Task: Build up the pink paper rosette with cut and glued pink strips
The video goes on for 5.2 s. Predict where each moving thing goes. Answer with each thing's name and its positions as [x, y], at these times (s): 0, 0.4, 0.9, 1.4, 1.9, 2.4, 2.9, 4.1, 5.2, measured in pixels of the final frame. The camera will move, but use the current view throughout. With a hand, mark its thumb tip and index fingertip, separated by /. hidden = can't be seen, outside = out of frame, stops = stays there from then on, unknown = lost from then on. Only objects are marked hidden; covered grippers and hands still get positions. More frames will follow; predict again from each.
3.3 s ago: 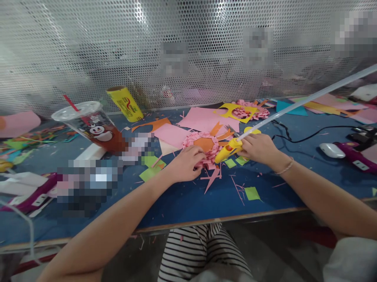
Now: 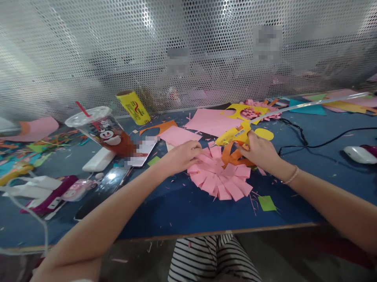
yellow hot glue gun: [237, 135] [225, 141] [224, 143] [226, 142] [232, 146] [235, 145] [235, 145] [242, 137] [247, 132]
left hand: [198, 159]/[204, 156] [198, 163]/[201, 158] [198, 163]/[200, 160] [199, 164]/[200, 160] [198, 163]/[201, 158] [199, 160]/[204, 158] [198, 167]/[205, 161] [198, 168]/[214, 157] [200, 167]/[207, 161]
right hand: [238, 144]/[246, 137] [229, 150]/[235, 144] [233, 151]/[234, 146] [237, 149]/[238, 144] [245, 150]/[243, 146] [239, 155]/[245, 144] [240, 155]/[245, 144] [243, 148]/[252, 138] [245, 145]/[254, 129]

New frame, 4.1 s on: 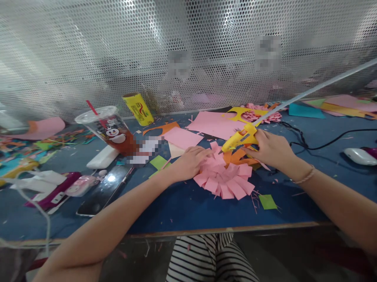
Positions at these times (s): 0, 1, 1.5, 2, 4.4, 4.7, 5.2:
pink and orange paper rosette: [224, 172] [225, 171] [225, 170] [229, 173] [219, 183] stops
yellow hot glue gun: [243, 136] [248, 131] [251, 128] [254, 127] [276, 115] [260, 127] [256, 129]
left hand: [199, 166]/[216, 155] [201, 165]/[208, 159] [196, 161]/[205, 157] [198, 166]/[209, 164] [190, 169]/[195, 163] [184, 167]/[193, 167] [187, 169]/[192, 170]
right hand: [244, 147]/[253, 138] [246, 144]/[255, 129] [247, 142]/[259, 128] [248, 142]/[258, 127] [262, 130]/[270, 121] [252, 141]/[262, 127] [250, 143]/[261, 129]

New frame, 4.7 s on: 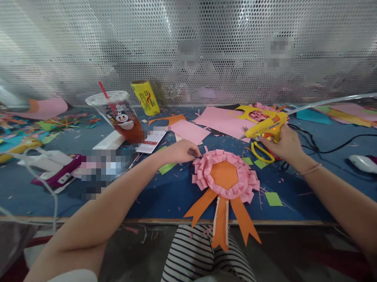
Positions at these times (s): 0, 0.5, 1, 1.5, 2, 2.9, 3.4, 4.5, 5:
yellow hot glue gun: [269, 126] [264, 127] [264, 128] [264, 128] [264, 130] [263, 129] [258, 129] hidden [339, 135]
left hand: [191, 159]/[200, 159] [193, 161]/[198, 162] [198, 163]/[198, 164] [195, 167]/[197, 168] [196, 167]/[198, 169] [193, 135]/[199, 138] [192, 139]/[197, 131] [184, 139]/[190, 134] [166, 127]/[171, 122]

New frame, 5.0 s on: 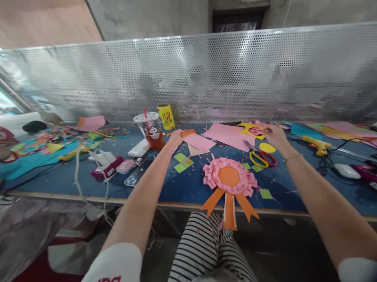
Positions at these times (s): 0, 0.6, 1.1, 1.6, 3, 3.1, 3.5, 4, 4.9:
scissors with yellow and red handles: [257, 155] [255, 154] [254, 154] [251, 147] [247, 143] [248, 142] [244, 139] [251, 134] [254, 132]
small pink paper sheet: [200, 143] [200, 142] [205, 146] [206, 147] [206, 146] [208, 145] [223, 135] [223, 137] [210, 129]
left hand: [182, 138]/[185, 134] [205, 152]/[198, 147] [205, 152]/[202, 145] [204, 154]/[205, 143] [201, 149]/[200, 145] [202, 148]/[202, 146] [213, 144]/[213, 134] [208, 140]/[206, 137] [200, 135]/[197, 139]
right hand: [265, 133]/[262, 131] [251, 153]/[257, 150] [258, 159]/[258, 157] [250, 148]/[259, 144] [246, 145]/[252, 145] [243, 142]/[248, 143] [236, 140]/[246, 135] [238, 139]/[249, 131] [246, 135]/[257, 129]

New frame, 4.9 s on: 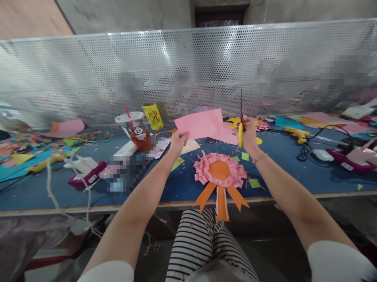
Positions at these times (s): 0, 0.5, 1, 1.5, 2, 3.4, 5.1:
scissors with yellow and red handles: [241, 125] [232, 137] [228, 136] [229, 135] [229, 135] [228, 135] [234, 134]
small pink paper sheet: [199, 125] [188, 114] [197, 116] [198, 116] [198, 117] [198, 117] [202, 124]
left hand: [189, 132]/[186, 137] [182, 129]/[180, 131] [189, 131]/[187, 133] [189, 131]/[187, 133] [190, 131]/[188, 133] [189, 131]/[187, 134] [193, 138]/[188, 137]
right hand: [233, 129]/[243, 122] [226, 137]/[232, 135] [223, 138]/[228, 137] [222, 137]/[228, 136] [223, 137]/[228, 136] [223, 137]/[228, 136] [227, 133]/[232, 133]

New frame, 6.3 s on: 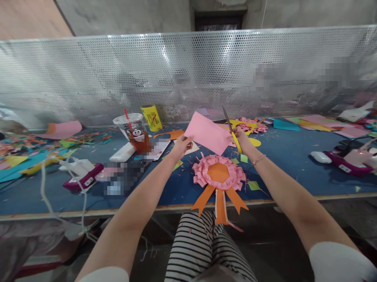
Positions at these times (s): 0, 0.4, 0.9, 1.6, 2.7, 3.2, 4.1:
scissors with yellow and red handles: [232, 131] [234, 131] [230, 132] [227, 135] [240, 128] [230, 136] [227, 136]
small pink paper sheet: [208, 133] [212, 124] [203, 131] [202, 133] [209, 133] [192, 117] [198, 120]
left hand: [195, 137]/[193, 138] [205, 144]/[205, 139] [204, 143]/[202, 145] [199, 139]/[197, 140] [200, 140]/[198, 142] [189, 132]/[189, 133] [193, 134]/[193, 137]

